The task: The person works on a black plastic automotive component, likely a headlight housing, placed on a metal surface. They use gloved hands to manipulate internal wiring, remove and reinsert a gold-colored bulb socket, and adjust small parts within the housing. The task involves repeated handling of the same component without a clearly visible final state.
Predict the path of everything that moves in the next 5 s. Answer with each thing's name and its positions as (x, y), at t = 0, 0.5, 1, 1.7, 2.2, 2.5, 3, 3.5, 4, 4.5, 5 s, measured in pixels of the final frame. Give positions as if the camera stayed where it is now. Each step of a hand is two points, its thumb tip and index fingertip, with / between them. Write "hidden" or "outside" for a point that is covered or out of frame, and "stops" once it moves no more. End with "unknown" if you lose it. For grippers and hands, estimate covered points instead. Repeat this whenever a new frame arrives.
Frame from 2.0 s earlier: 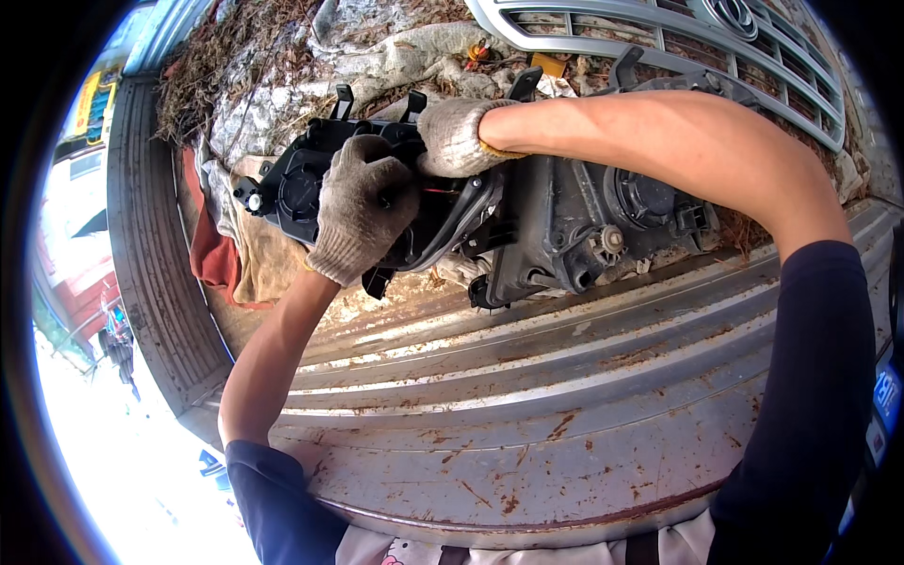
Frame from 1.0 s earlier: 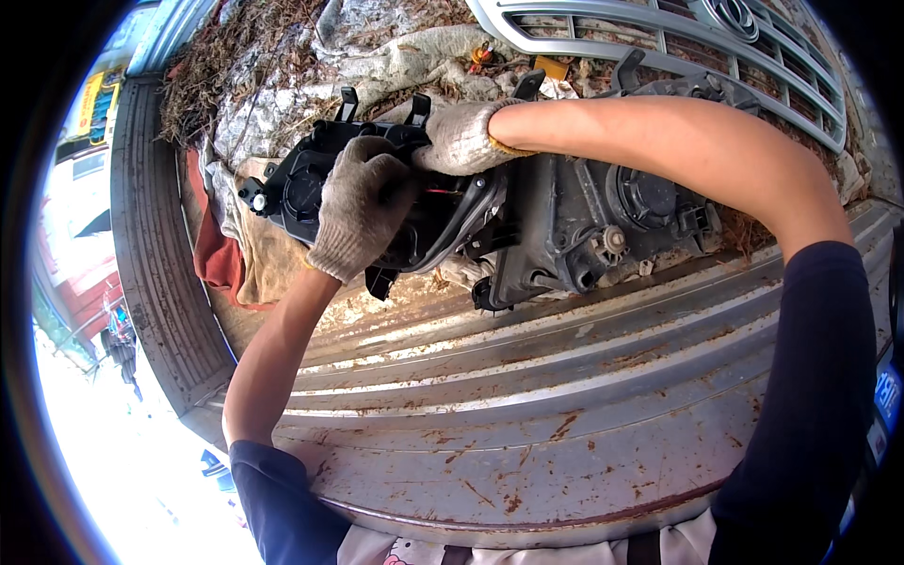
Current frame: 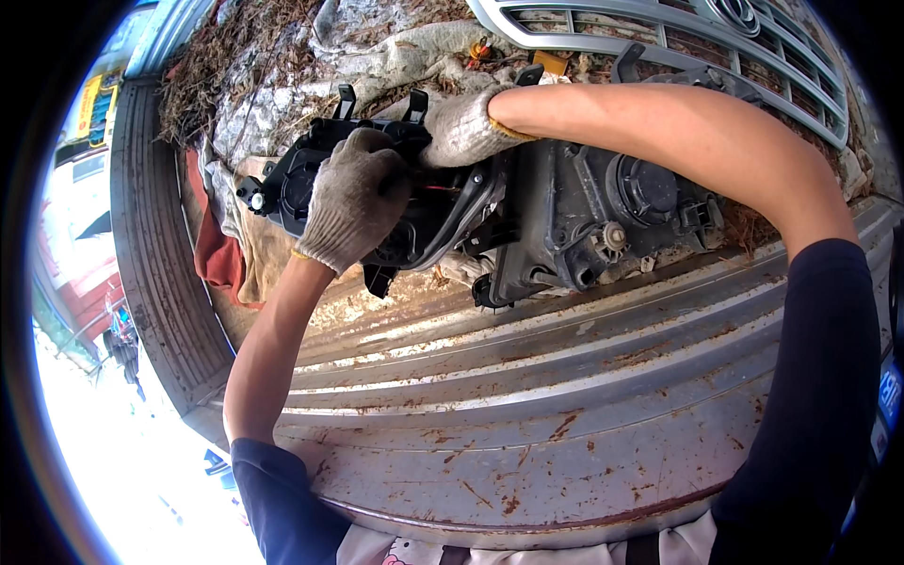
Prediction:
black headlight housing: (388, 192) (387, 191) (390, 191) (385, 191) (388, 190) (383, 194) (374, 205) stops
left hand: (402, 178)/(401, 170) (396, 180)/(403, 163) (398, 203)/(412, 172) (406, 197)/(418, 177) (414, 199)/(413, 178) (404, 212)/(405, 186) (388, 221)/(396, 200) (391, 234)/(393, 205) (387, 227)/(397, 202) (390, 217)/(398, 196) (383, 209)/(397, 194)
right hand: (424, 165)/(448, 144) (423, 148)/(445, 136) (426, 146)/(448, 136) (426, 145)/(452, 139) (420, 149)/(447, 139) (421, 159)/(443, 147) (421, 175)/(428, 152) stops

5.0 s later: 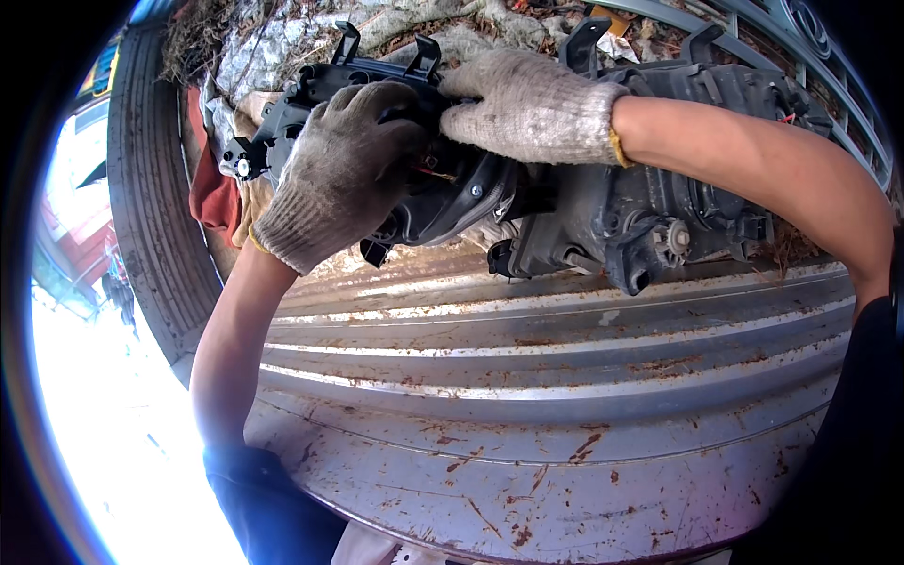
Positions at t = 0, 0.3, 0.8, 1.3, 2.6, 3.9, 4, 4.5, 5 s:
left hand: (397, 156)/(415, 140) (396, 144)/(403, 127) (402, 153)/(406, 134) (404, 156)/(413, 138) (407, 149)/(415, 133) (384, 174)/(386, 152) (385, 175)/(389, 152) (396, 167)/(396, 150) (378, 153)/(368, 87)

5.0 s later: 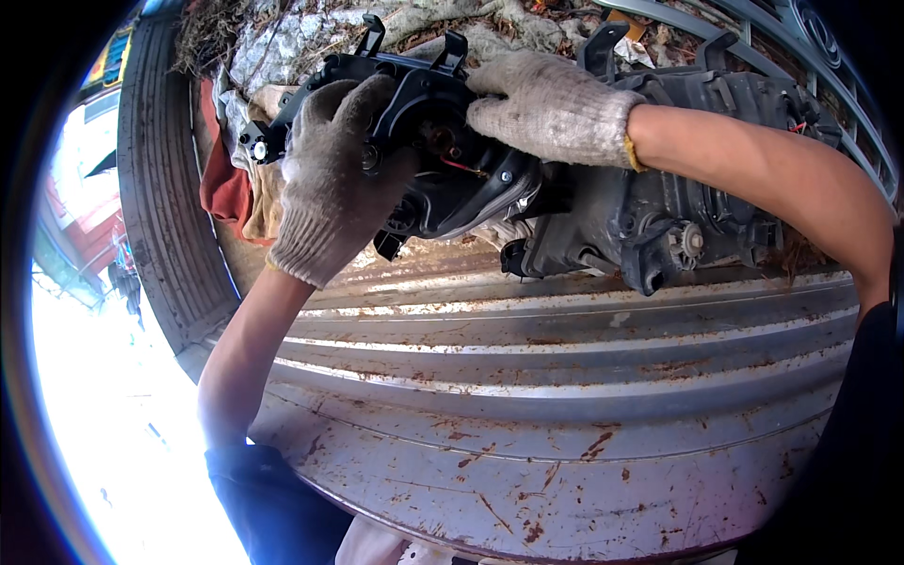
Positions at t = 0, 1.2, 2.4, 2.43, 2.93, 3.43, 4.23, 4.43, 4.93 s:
black headlight housing: (405, 147) (403, 148) (411, 143) (410, 141) (411, 143) (409, 143) (419, 134) (416, 138) (415, 143)
left hand: (396, 149)/(389, 83) (411, 144)/(397, 78) (460, 129)/(443, 62) (457, 129)/(439, 63) (451, 128)/(432, 71) (467, 130)/(439, 72) (448, 116)/(443, 85) (437, 133)/(434, 99) (427, 141)/(420, 94)
right hand: (472, 119)/(487, 91) (473, 121)/(483, 93) (496, 80)/(492, 81) (498, 97)/(489, 99) (499, 143)/(501, 137) (484, 133)/(492, 130) (494, 118)/(503, 117) (491, 117)/(480, 122) (482, 117)/(491, 123)

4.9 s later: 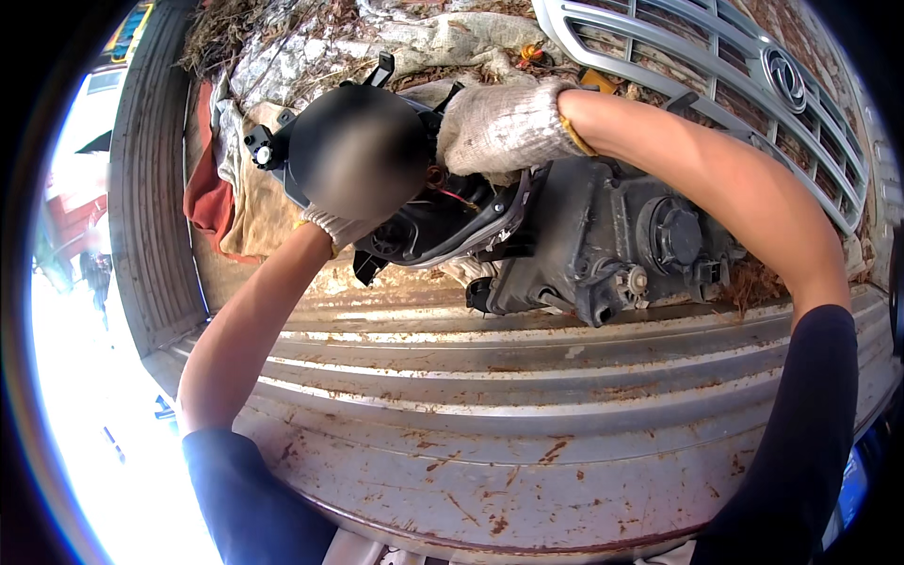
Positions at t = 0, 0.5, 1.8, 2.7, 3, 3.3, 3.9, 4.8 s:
left hand: (411, 179)/(410, 134) (425, 169)/(427, 114) (428, 176)/(442, 164) (425, 175)/(433, 163) (427, 175)/(434, 160) (413, 168)/(424, 155) (414, 156)/(421, 139) (401, 184)/(427, 163)
right hand: (465, 163)/(472, 168) (461, 125)/(459, 126) (453, 128)/(457, 132) (455, 127)/(463, 131) (452, 127)/(457, 129) (456, 126)/(455, 126) (453, 168)/(464, 156) (457, 174)/(460, 159)

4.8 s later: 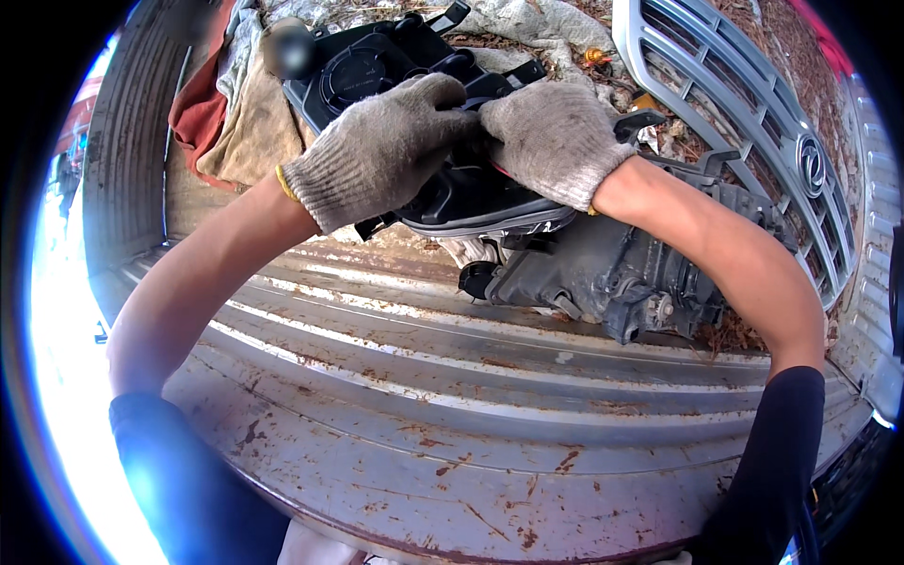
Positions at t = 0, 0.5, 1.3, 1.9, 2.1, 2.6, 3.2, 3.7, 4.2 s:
black headlight housing: (435, 134) (424, 123) (415, 115) (416, 114) (412, 121) (431, 123) stops
small gold bulb socket: hidden hidden hidden hidden hidden (508, 122) (494, 135) hidden hidden
left hand: (440, 139)/(475, 127) (442, 165)/(479, 143) (465, 170)/(471, 131) (471, 174)/(484, 147) (456, 182)/(491, 155) (441, 195)/(490, 169) (455, 192)/(496, 167) (448, 196)/(503, 170) (451, 195)/(506, 169)
right hand: (498, 148)/(503, 134) (501, 152)/(506, 145) (496, 143)/(497, 138) (499, 138)/(498, 138) (499, 135)/(508, 134) (521, 123)/(515, 116) (510, 128)/(507, 122) (500, 137)/(505, 134) (503, 137)/(507, 135)

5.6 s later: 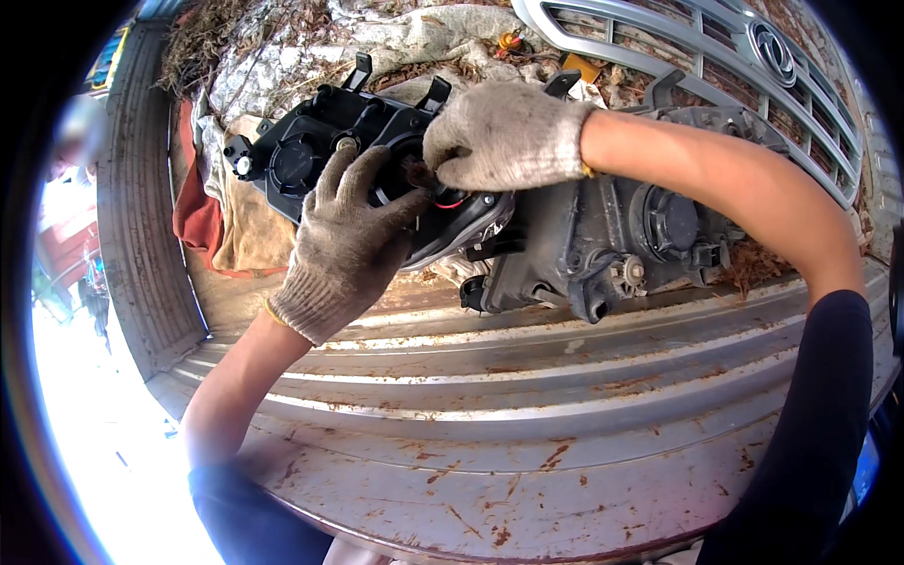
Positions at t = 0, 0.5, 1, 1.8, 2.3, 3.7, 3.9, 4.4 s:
left hand: (391, 232)/(423, 190) (392, 205)/(404, 179) (427, 168)/(418, 155) (432, 168)/(428, 155) (434, 163)/(421, 153) (420, 166)/(420, 155) stops
right hand: (447, 177)/(441, 165) (439, 198)/(446, 185) (442, 195)/(465, 173) (444, 195)/(467, 170) (446, 196)/(464, 173) (458, 163)/(469, 155) stops

